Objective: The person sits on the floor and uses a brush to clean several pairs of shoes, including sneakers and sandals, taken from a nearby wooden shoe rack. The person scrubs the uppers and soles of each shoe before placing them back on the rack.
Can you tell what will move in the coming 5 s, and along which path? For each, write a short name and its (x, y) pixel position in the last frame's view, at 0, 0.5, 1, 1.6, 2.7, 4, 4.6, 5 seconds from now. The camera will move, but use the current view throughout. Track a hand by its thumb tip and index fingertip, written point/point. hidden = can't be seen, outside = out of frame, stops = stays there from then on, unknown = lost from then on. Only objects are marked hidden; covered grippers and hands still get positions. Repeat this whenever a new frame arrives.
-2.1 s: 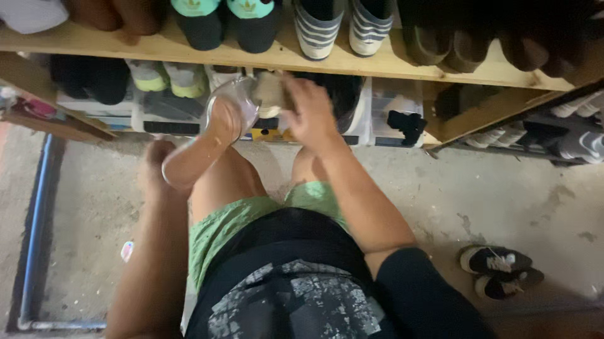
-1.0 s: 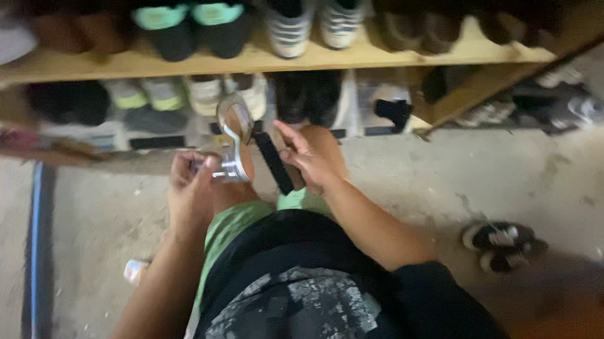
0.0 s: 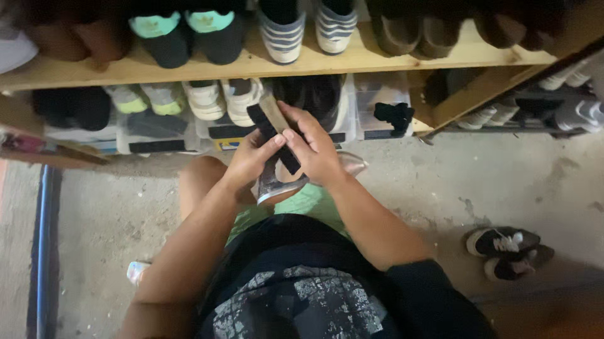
wooden shoe brush: (274, 134) (349, 126) (387, 116) (372, 143) (342, 117) (148, 226) (151, 215) (123, 183)
clear high-heeled sandal: (297, 177) (368, 162) (403, 161) (425, 118) (461, 90) hidden hidden hidden
clear high-heeled sandal: (138, 273) hidden hidden hidden hidden (157, 270) (131, 255) outside
left hand: (281, 139)/(284, 134) (349, 117)/(349, 116) (393, 107)/(388, 110) (376, 140)/(371, 139) (333, 125)/(330, 126) (137, 285)/(152, 272) (109, 268)/(113, 257) outside
right hand: (284, 134)/(280, 106) (406, 150)/(416, 144) (436, 169)/(435, 172) (437, 119)/(437, 119) (344, 143)/(364, 99) (145, 226)/(144, 215) (146, 210)/(149, 205) (133, 193)/(126, 166)

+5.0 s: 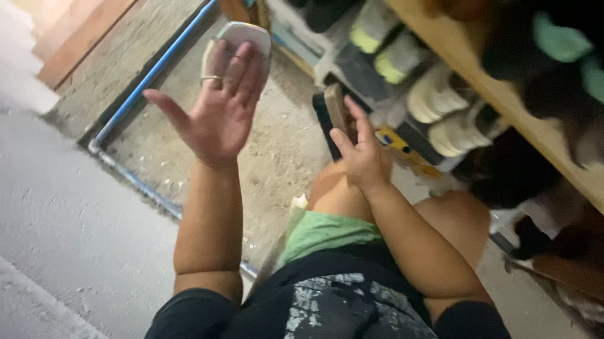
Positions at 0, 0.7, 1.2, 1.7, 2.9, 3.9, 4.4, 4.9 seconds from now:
wooden shoe brush: (333, 118) (437, 127) (431, 142) (445, 118) (421, 175) (549, 321) (536, 302) (535, 292)
clear high-heeled sandal: (236, 58) (322, 157) (321, 156) (315, 151) (469, 152) (566, 307) (550, 264) (542, 258)
left hand: (150, 98)/(224, 49) (374, 173)/(384, 133) (373, 173)/(386, 135) (365, 171)/(375, 126) (426, 177)/(423, 147) outside/(550, 304) (537, 323)/(538, 296) (535, 312)/(536, 289)
right hand: (334, 135)/(347, 105) (424, 145)/(468, 110) (424, 153)/(453, 124) (437, 141)/(471, 103) (439, 222)/(491, 183) outside/(541, 336) (556, 268)/(557, 266) (540, 259)/(542, 259)

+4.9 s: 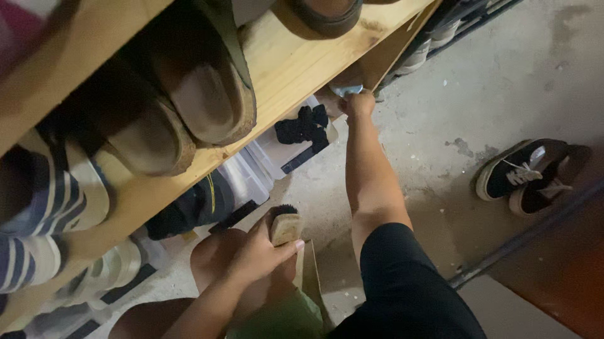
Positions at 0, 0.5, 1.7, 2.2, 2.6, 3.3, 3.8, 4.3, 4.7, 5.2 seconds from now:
wooden shoe brush: (285, 227) (282, 223) (278, 221) (272, 219) (272, 217) (273, 214) (273, 213) (263, 215) (237, 244) (163, 260)
clear high-heeled sandal: (347, 88) (356, 84) (354, 86) (353, 88) (351, 79) (346, 73) (344, 76) (325, 80) stops
black cloth: (302, 127) (302, 127) (302, 127) (302, 127) (302, 127) (302, 127) (302, 127) (284, 133) (256, 193) (214, 222)
left hand: (300, 243)/(290, 216) (298, 240)/(289, 214) (294, 235)/(285, 211) (289, 228)/(281, 213) (289, 228)/(281, 210) (290, 224)/(280, 205) (290, 221)/(282, 201) (277, 215)/(263, 196) (240, 244)/(240, 225) (165, 249)/(172, 227)
right hand: (348, 91)/(349, 87) (365, 80)/(368, 78) (357, 88)/(356, 92) (363, 89)/(351, 89) (350, 85)/(354, 82) (347, 77)/(346, 80) (339, 80)/(337, 86) (289, 147)/(281, 139) (257, 224)/(258, 219) (190, 218)/(191, 214)

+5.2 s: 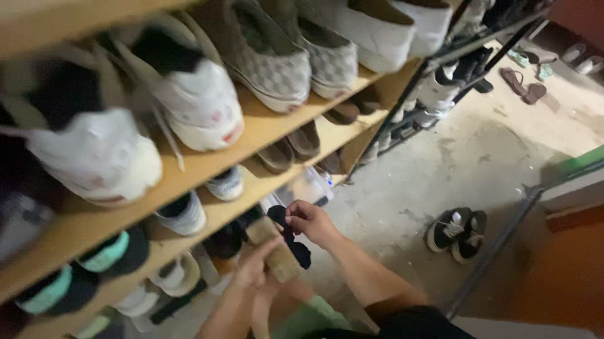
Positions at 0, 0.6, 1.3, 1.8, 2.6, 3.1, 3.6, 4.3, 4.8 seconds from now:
wooden shoe brush: (273, 249) (329, 219) (369, 206) (366, 184) (420, 135) (456, 119) (456, 109) (435, 112) (448, 94)
black cloth: (288, 235) (324, 200) (378, 178) (376, 158) (428, 116) (463, 101) (461, 88) (443, 88) (458, 68)
white plastic chair: hidden hidden outside (351, 318) (404, 301) (457, 262) (443, 209) (443, 189) (445, 165)
left hand: (277, 238)/(275, 228) (340, 226)/(334, 210) (383, 208)/(374, 192) (380, 188)/(372, 175) (433, 145)/(420, 132) (467, 130)/(450, 111) (462, 117)/(455, 99) (439, 121)/(437, 99) (451, 103)/(453, 83)
right hand: (289, 219)/(288, 217) (332, 206)/(330, 207) outside (358, 289)/(365, 273) (377, 270)/(380, 270) (421, 243)/(420, 239) (436, 205)/(434, 205) (433, 196)/(438, 193) (457, 211)/(455, 208)

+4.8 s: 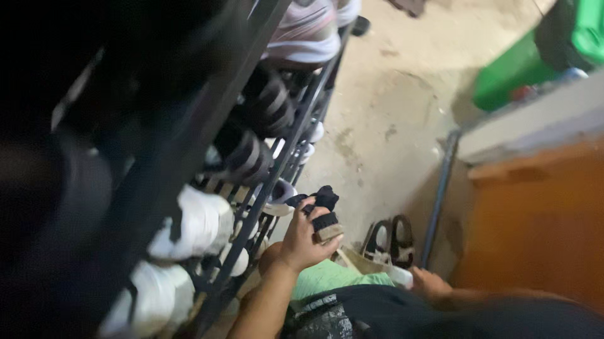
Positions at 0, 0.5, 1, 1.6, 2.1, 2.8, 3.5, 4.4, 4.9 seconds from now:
wooden shoe brush: (327, 227) (323, 167) (314, 185) (357, 141) (402, 192) (404, 198) (368, 190) (371, 213) (365, 173)
black cloth: (320, 199) (322, 170) (324, 195) (353, 215) (311, 223) (335, 217) (344, 233) stops
white plastic chair: (373, 268) (416, 209) (430, 259) stops
black sneaker with white laces: (377, 241) (377, 241) (377, 241) (377, 241) (377, 241) (423, 260) (352, 248) (385, 234) (371, 230)
left hand: (337, 236)/(325, 210) (340, 164)/(313, 156) (323, 174)/(305, 171) (320, 190)/(300, 174) (253, 229)/(247, 229) (291, 179)/(273, 175) (318, 264)/(320, 238) (362, 247)/(324, 212) (349, 244)/(316, 212)
right hand: (411, 286)/(410, 276) (418, 208)/(409, 204) (362, 175)/(355, 171) (355, 159)/(350, 144) (405, 204)/(403, 198) (404, 210)/(403, 209) (359, 213)/(351, 189) (378, 219)/(368, 197) (367, 188)/(361, 166)

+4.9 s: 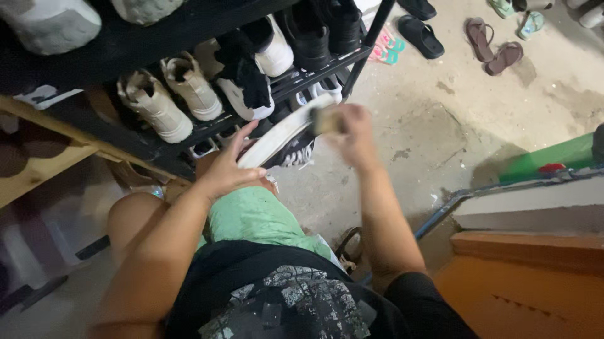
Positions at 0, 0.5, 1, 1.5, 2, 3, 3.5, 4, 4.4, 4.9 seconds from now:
wooden shoe brush: (327, 121) (350, 105) (369, 112) (365, 104) (337, 115) (333, 127) (377, 118) (348, 109) (321, 116) (323, 118)
black sneaker with white laces: (286, 137) (287, 132) (324, 119) (324, 99) (309, 130) (304, 166) (325, 112) (270, 150) (267, 154) (269, 148)
left hand: (263, 173)/(256, 121) (257, 169)/(252, 119) (287, 157)/(285, 125) (312, 148)/(324, 128) (321, 152)/(316, 144) (309, 148)/(317, 146) (301, 114)/(322, 114) (295, 147)/(297, 130) (298, 156)/(298, 137) (295, 155)/(293, 148)
right hand: (318, 139)/(327, 110) (342, 119)/(351, 108) (360, 117)/(341, 113) (339, 116)/(349, 100) (330, 134)/(339, 107) (330, 141)/(343, 110) (385, 126)/(394, 103) (346, 127)/(358, 100) (318, 135)/(324, 107) (315, 133)/(322, 112)

